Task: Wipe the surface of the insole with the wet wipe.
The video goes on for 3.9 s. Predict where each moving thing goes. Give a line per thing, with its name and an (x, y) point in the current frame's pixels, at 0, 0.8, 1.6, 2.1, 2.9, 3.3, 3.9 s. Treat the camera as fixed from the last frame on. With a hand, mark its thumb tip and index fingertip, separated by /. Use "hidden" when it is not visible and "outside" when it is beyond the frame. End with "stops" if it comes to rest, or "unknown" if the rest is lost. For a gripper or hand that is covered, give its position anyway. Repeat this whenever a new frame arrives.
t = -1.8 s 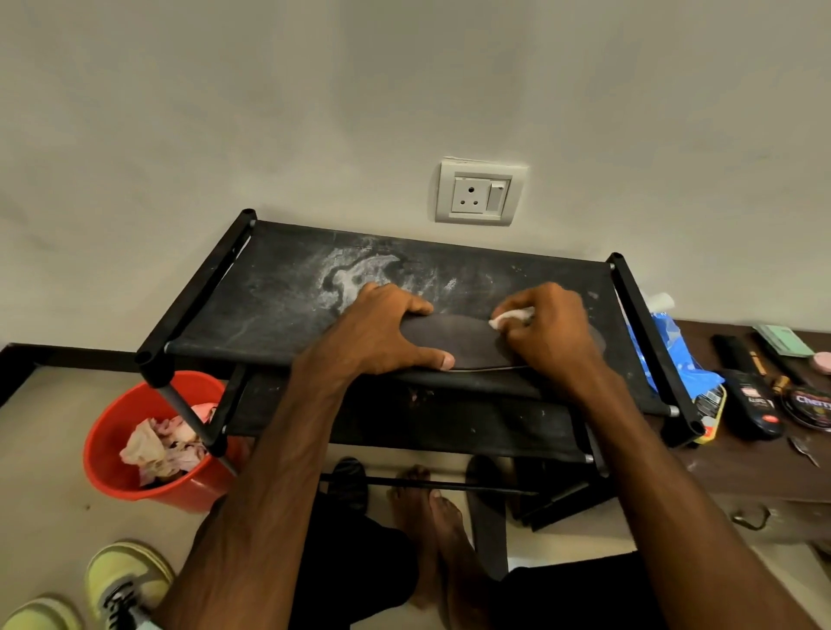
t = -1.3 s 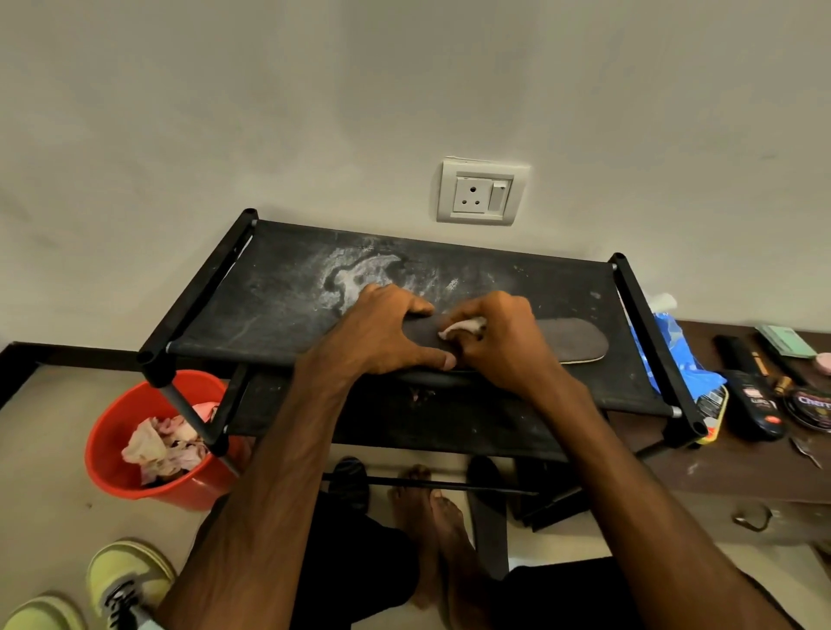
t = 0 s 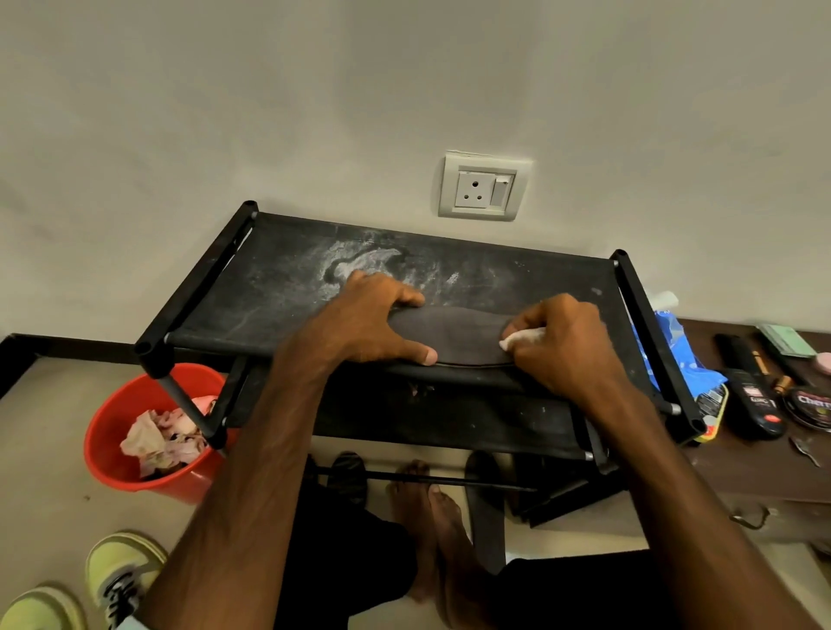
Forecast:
white wet wipe: (523, 339) (497, 329) (451, 313) (448, 303) (452, 303) (451, 298) (420, 305)
left hand: (435, 355)/(424, 296) (425, 357)/(415, 301) (425, 356)/(417, 303) (428, 358)/(413, 294) (418, 356)/(400, 270) stops
right hand: (512, 341)/(507, 341) (493, 338)/(481, 331) (445, 319)/(431, 315) (445, 305)/(434, 303) (443, 307)/(435, 302) (443, 304)/(434, 299) (410, 311)/(403, 306)

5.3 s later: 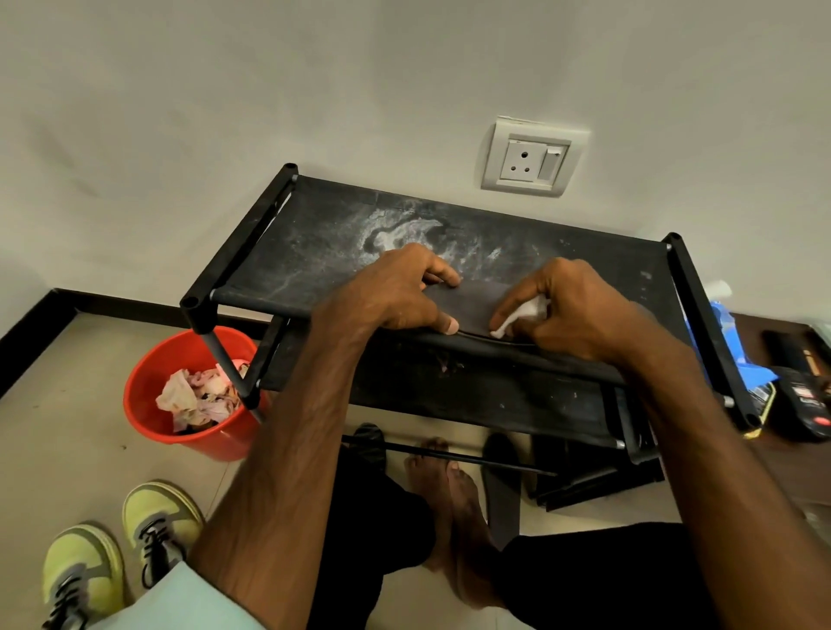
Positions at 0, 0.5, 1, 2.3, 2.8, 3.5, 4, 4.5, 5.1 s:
white wet wipe: (523, 313) (511, 312) (574, 321) (484, 306) (543, 313) (513, 305) (600, 291) (582, 283) (632, 312)
plain dark grey insole: (519, 312) (529, 313) (533, 315) (552, 317) (527, 315) (546, 315) (535, 314) (528, 293) (549, 249)
left hand: (459, 328)/(462, 278) (460, 329)/(463, 278) (461, 327)/(464, 279) (460, 330)/(463, 280) (461, 329)/(462, 279) (460, 328)/(463, 278) (461, 330)/(462, 273) (464, 309)/(444, 223) (514, 326)/(514, 309)
right hand: (517, 329)/(489, 324) (503, 326)/(477, 324) (565, 334)/(542, 336) (480, 311)/(459, 303) (541, 323)/(512, 319) (512, 313)/(488, 307) (591, 298)/(578, 294) (571, 288)/(557, 280) (614, 306)/(615, 285)

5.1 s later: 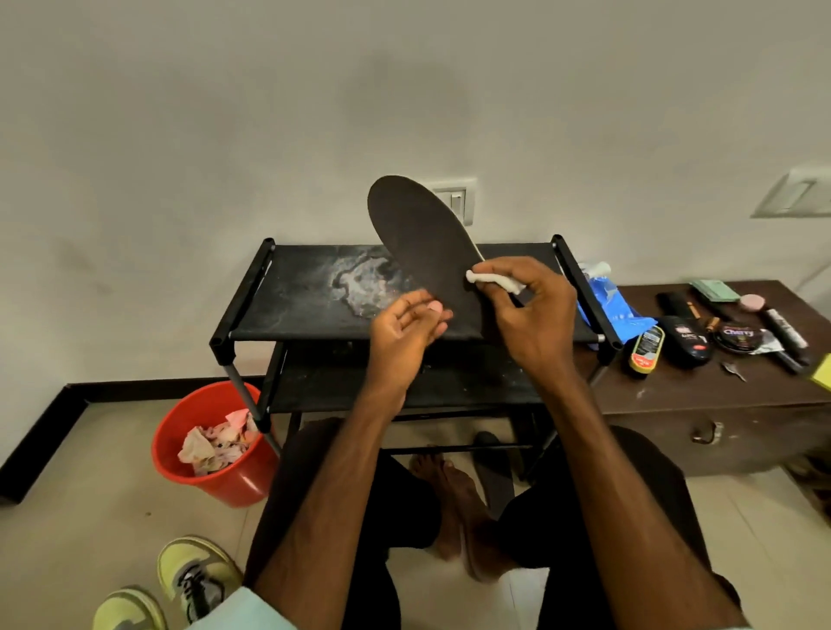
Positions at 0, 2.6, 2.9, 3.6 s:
white wet wipe: (496, 281) hidden (465, 484) (466, 479)
plain dark grey insole: (439, 253) hidden (447, 487) (450, 492)

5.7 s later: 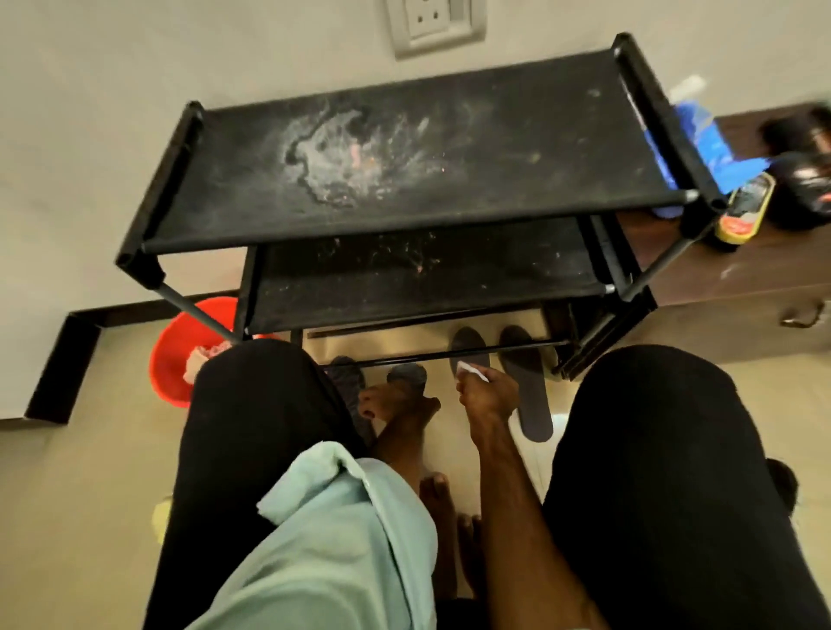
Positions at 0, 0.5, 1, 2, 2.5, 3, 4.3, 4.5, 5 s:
white wet wipe: (473, 372) (473, 393) (531, 366) outside (473, 31) (418, 107) (383, 124) (380, 133) (384, 136)
dark insole with zigzag pattern: (405, 387) (438, 403) (450, 302) (410, 72) (440, 65) (495, 146) (477, 147) (480, 145) (487, 144)
left hand: (435, 401)/(401, 389) (463, 399)/(432, 356) (396, 381)/(341, 229) outside (331, 76)/(325, 65) (406, 181)/(346, 126) (411, 188)/(327, 75) (410, 190)/(330, 77) (412, 192)/(338, 79)
right hand: (457, 366)/(456, 371) (476, 404)/(482, 399) (503, 363)/(492, 344) outside (451, 36)/(443, 16) (404, 120)/(391, 113) (386, 138)/(354, 139) (386, 147)/(354, 151) (391, 147)/(359, 151)

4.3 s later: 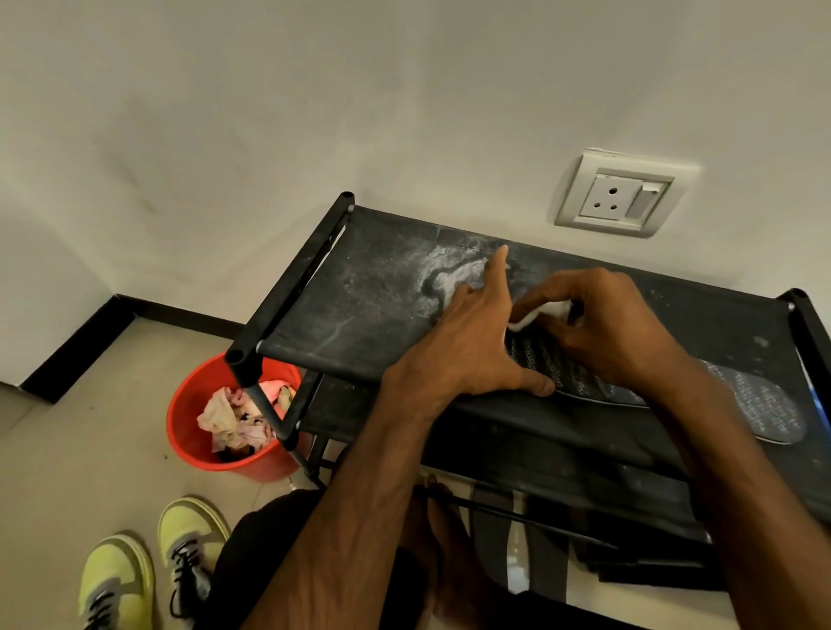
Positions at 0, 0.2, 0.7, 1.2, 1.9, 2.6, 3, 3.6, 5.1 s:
white wet wipe: (543, 313) (534, 317) (536, 321) (539, 327) (536, 331) (566, 300) (559, 304) (543, 319) (544, 334)
left hand: (555, 391)/(501, 246) (552, 392)/(502, 247) (553, 394)/(509, 251) (553, 395)/(505, 245) (553, 396)/(507, 243) (553, 390)/(507, 244) (547, 387)/(501, 244) (545, 388)/(504, 250) (534, 382)/(508, 251)
right hand: (538, 323)/(510, 317) (533, 329)/(502, 324) (538, 332)/(505, 324) (535, 345)/(504, 336) (525, 349)/(497, 339) (555, 307)/(527, 301) (548, 314)/(521, 307) (538, 329)/(510, 315) (535, 346)/(508, 329)

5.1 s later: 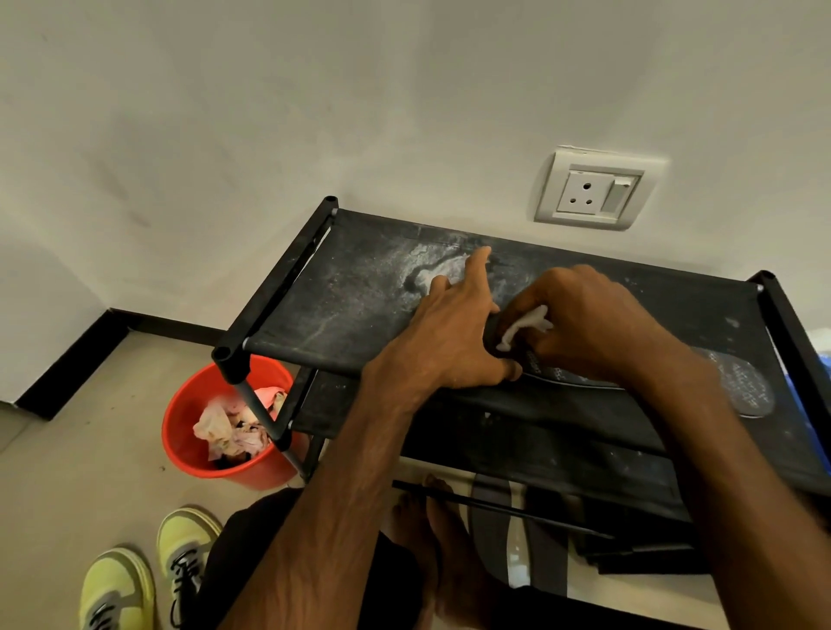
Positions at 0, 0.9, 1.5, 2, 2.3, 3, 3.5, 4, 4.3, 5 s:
white wet wipe: (525, 325) (530, 344) (513, 319) (552, 285) (554, 298) (545, 344) (541, 340) (544, 308) (546, 336) (530, 313)
left hand: (516, 371)/(487, 246) (483, 351)/(485, 260) (484, 356)/(488, 259) (500, 360)/(488, 256) (532, 380)/(505, 253) (538, 390)/(506, 257) (537, 392)/(502, 258) (537, 388)/(498, 254) (535, 391)/(501, 258) (540, 391)/(503, 259)
right hand: (516, 337)/(490, 322) (517, 357)/(494, 348) (506, 331)/(481, 320) (540, 292)/(525, 285) (541, 310)/(528, 300) (531, 360)/(517, 349) (526, 356)/(515, 348) (530, 312)/(522, 302) (528, 357)/(518, 347) (517, 323)/(505, 309)

